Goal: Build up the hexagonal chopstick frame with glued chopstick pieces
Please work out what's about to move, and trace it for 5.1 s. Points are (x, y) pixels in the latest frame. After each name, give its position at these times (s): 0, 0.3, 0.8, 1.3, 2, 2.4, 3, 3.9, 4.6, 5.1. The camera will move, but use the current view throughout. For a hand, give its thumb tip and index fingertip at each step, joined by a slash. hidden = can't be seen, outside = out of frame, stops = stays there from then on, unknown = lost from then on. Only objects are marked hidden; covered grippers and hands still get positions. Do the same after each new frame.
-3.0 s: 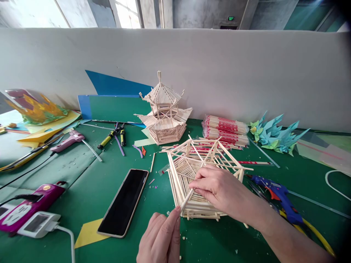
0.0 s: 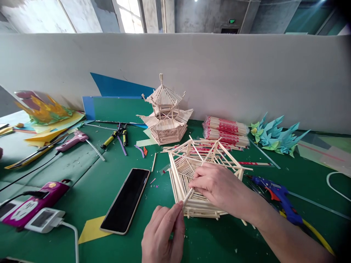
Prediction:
long wooden chopstick: (190, 194) (191, 191) (191, 192) (191, 192) (190, 192) (190, 192) (190, 191) (192, 185) (190, 190) (192, 188)
left hand: (179, 217)/(184, 208) (180, 215)/(184, 203) (183, 208)/(187, 202) (182, 209)/(187, 203) (183, 209)/(187, 202) (180, 215)/(184, 207) (180, 213)/(184, 209) (193, 192)/(197, 186) (193, 182)/(194, 189) (192, 181)/(193, 191)
right hand: (193, 186)/(191, 192) (199, 182)/(189, 183) (194, 186)/(191, 190) (193, 187)/(191, 192) (222, 174)/(212, 170) (198, 188)/(189, 190) (195, 186)/(188, 190) (244, 192)/(236, 182) (240, 195)/(233, 186) (244, 193)/(235, 187)

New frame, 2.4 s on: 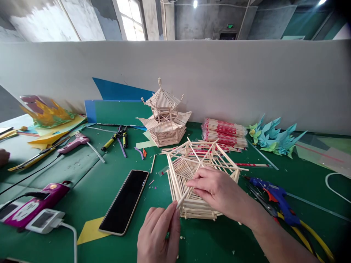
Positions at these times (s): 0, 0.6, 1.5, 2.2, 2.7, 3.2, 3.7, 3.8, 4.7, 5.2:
long wooden chopstick: (186, 192) (186, 191) (189, 185) (186, 191) (188, 188) (188, 188) (185, 192) stops
left hand: (176, 214)/(180, 207) (176, 213)/(180, 209) (189, 192)/(193, 186) (189, 182)/(190, 189) (188, 181)/(189, 191) (188, 181)/(190, 192) (170, 201)/(178, 190) (172, 219)/(177, 198) (176, 208)/(179, 208) (179, 204)/(187, 196)
right hand: (194, 188)/(185, 190) (192, 186)/(185, 190) (239, 192)/(230, 182) (236, 195)/(228, 186) (238, 193)/(230, 187) (238, 198)/(230, 187) (252, 202)/(249, 188) stops

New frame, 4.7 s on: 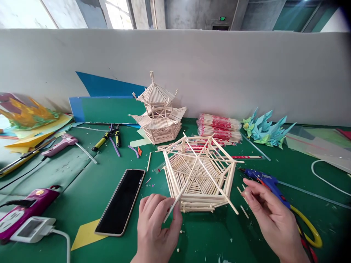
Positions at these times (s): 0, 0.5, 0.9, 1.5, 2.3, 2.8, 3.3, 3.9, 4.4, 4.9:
blue hot glue gun: (269, 182) (269, 182) (269, 182) (269, 182) (269, 181) (271, 179) (274, 177) stops
left hand: (174, 204)/(178, 205) (177, 200)/(185, 192) (181, 202)/(185, 191) (156, 195)/(160, 202) unknown
right hand: (247, 197)/(244, 182) (247, 194)/(244, 181) (248, 194)/(246, 181) (253, 199)/(251, 189) (278, 198)/(283, 192) unknown

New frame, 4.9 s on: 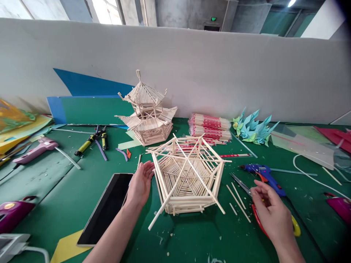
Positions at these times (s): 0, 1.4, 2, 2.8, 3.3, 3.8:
wooden chopstick piece: (238, 203) (252, 180) (178, 191) (156, 212) (160, 209) (161, 210)
left hand: (143, 162)/(151, 163) (169, 222)/(166, 216) (157, 225)/(163, 215) (142, 240)/outside (146, 234)/(140, 257) (146, 234)/(138, 261)
right hand: (253, 191)/(253, 184) (258, 177)/(256, 175) (191, 177)/(191, 179) (182, 180)/(174, 181) (183, 186)/(173, 188) (183, 186)/(170, 186)

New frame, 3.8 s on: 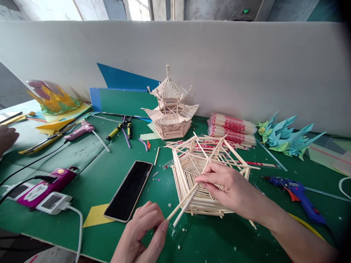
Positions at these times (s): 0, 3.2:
wooden chopstick piece: (183, 202) (182, 209)
left hand: (166, 220)/(158, 243) (166, 228)/(172, 227)

